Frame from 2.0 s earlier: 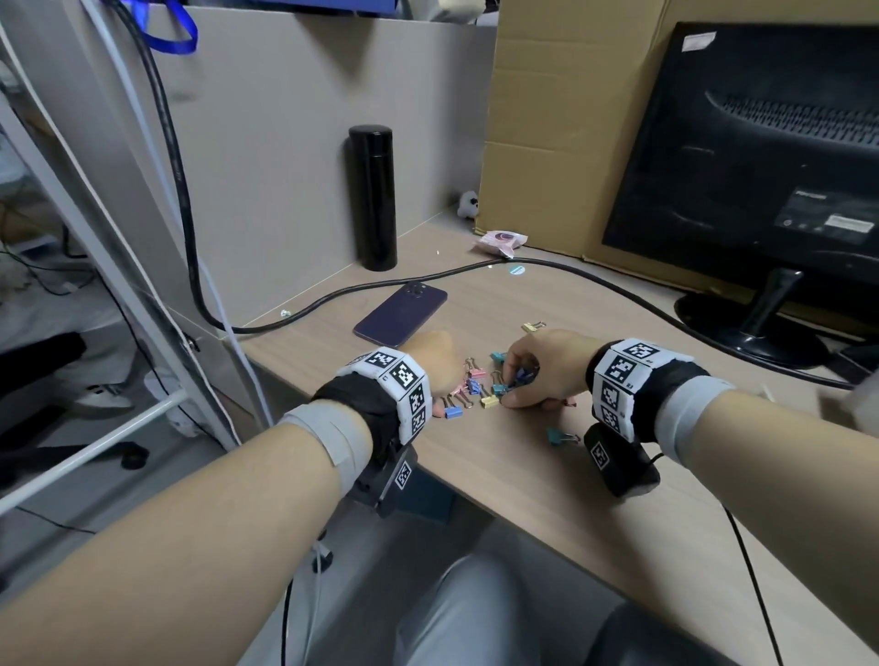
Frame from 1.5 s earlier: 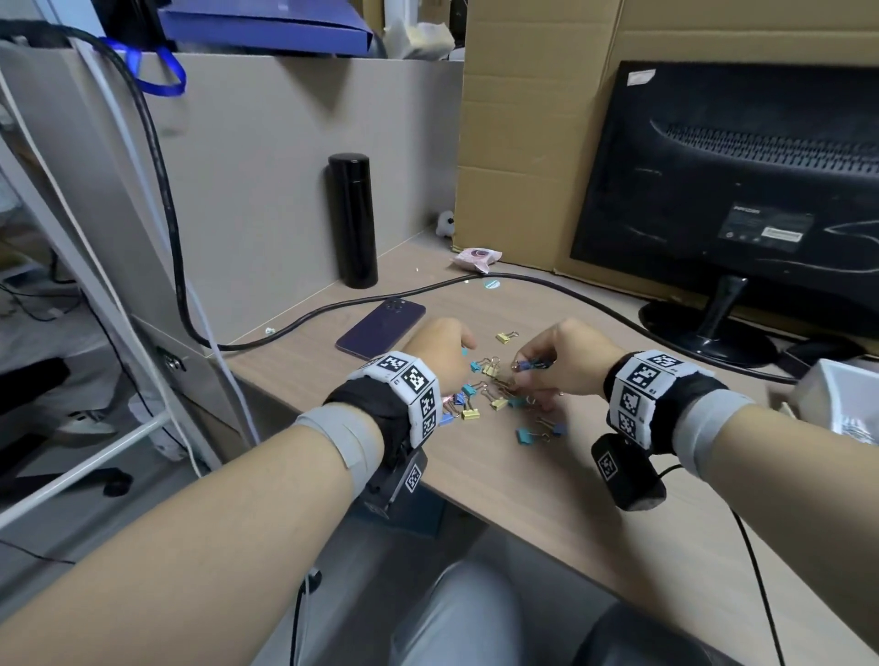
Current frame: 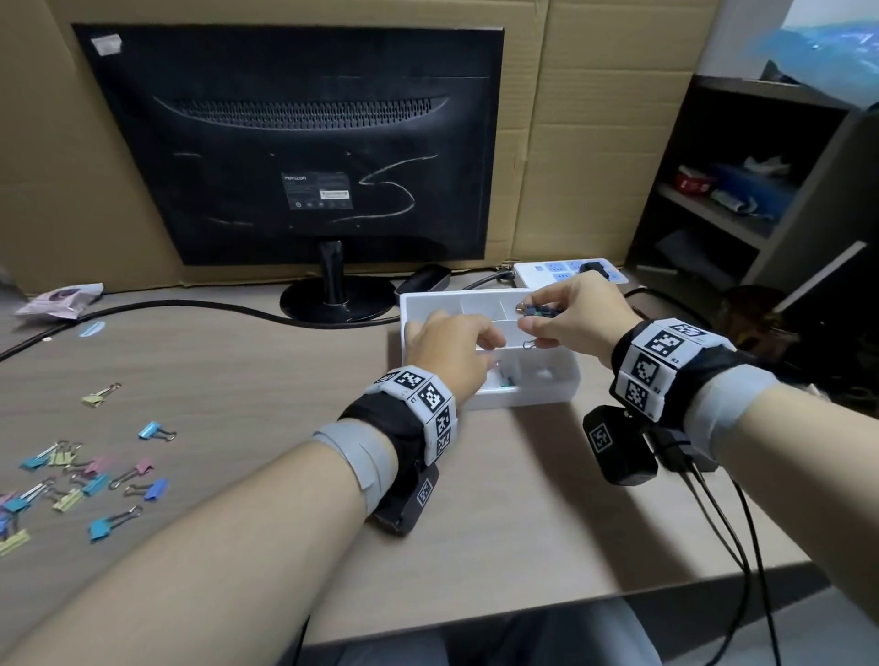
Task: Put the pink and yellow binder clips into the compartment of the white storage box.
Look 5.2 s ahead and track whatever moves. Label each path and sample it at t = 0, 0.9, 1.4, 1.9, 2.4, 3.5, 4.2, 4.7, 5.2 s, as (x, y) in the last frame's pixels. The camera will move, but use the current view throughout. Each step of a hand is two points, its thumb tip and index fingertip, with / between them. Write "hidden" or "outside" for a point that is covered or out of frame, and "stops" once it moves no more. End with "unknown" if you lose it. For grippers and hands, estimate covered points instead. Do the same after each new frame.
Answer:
blue binder clip: (538, 310) (498, 327) (486, 347) stops
bunch of pink and yellow binder clips: hidden hidden hidden hidden hidden (85, 511) (82, 501) (85, 492) (80, 484)
bunch of teal and blue binder clips: hidden hidden hidden hidden hidden (110, 506) (83, 506) (96, 485) (112, 467)
left hand: (492, 347)/(500, 340) (426, 322)/(430, 327) (390, 310)/(395, 319) unknown
right hand: (521, 321)/(521, 312) (484, 344)/(495, 332) (452, 269)/(451, 286) (183, 466)/(211, 470) (71, 405)/(112, 373) (141, 515)/(133, 449) (101, 527)/(110, 493) (115, 496)/(118, 490) (120, 482)/(128, 471)

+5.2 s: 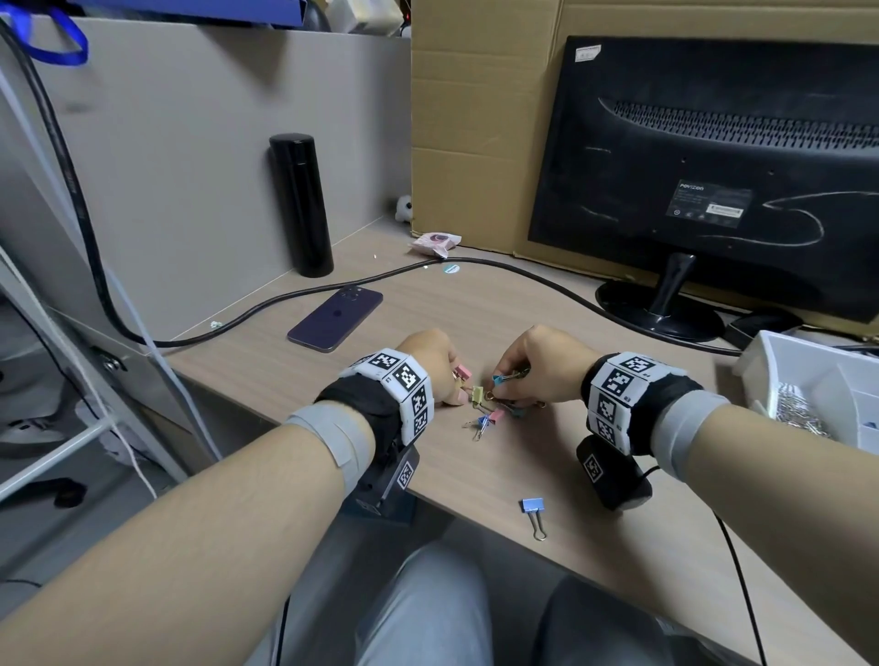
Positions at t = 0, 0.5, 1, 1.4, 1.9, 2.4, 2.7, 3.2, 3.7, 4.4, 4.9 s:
bunch of pink and yellow binder clips: (467, 380) (489, 369) (640, 349) (811, 387) (842, 387) (857, 387) outside outside outside stops
bunch of teal and blue binder clips: (501, 379) (526, 357) (687, 350) outside outside outside (871, 424) stops
left hand: (471, 391)/(448, 369) (490, 387)/(469, 377) (648, 375)/(642, 376) (853, 421)/(834, 415) outside/(877, 405) outside outside outside outside (607, 354)/(598, 362) (482, 434)/(474, 404)
right hand: (494, 391)/(499, 387) (515, 371)/(524, 365) (688, 363)/(695, 367) outside outside outside outside outside outside (650, 393)/(637, 376) (538, 521)/(519, 382)

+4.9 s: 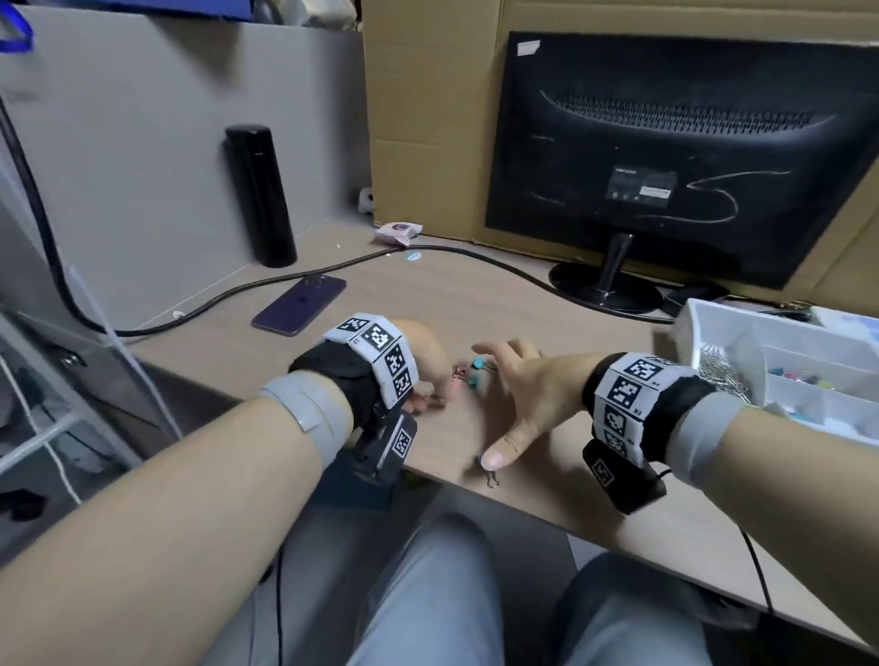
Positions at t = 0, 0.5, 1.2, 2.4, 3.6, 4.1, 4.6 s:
bunch of pink and blue binder clips: (456, 379) (457, 374) (462, 376) (624, 321) (801, 356) (803, 360) hidden
small bunch of teal binder clips: (477, 368) (477, 373) (480, 377) (687, 327) (877, 384) stops
left hand: (440, 400)/(433, 376) (451, 393)/(444, 375) (456, 388)/(452, 376) (621, 339)/(620, 338) (815, 361)/(819, 358) (829, 364)/(806, 353) (829, 343)/(831, 348)
right hand: (487, 467)/(474, 352) (469, 394)/(475, 368) (475, 393)/(489, 381) (654, 333)/(666, 343) outside outside outside

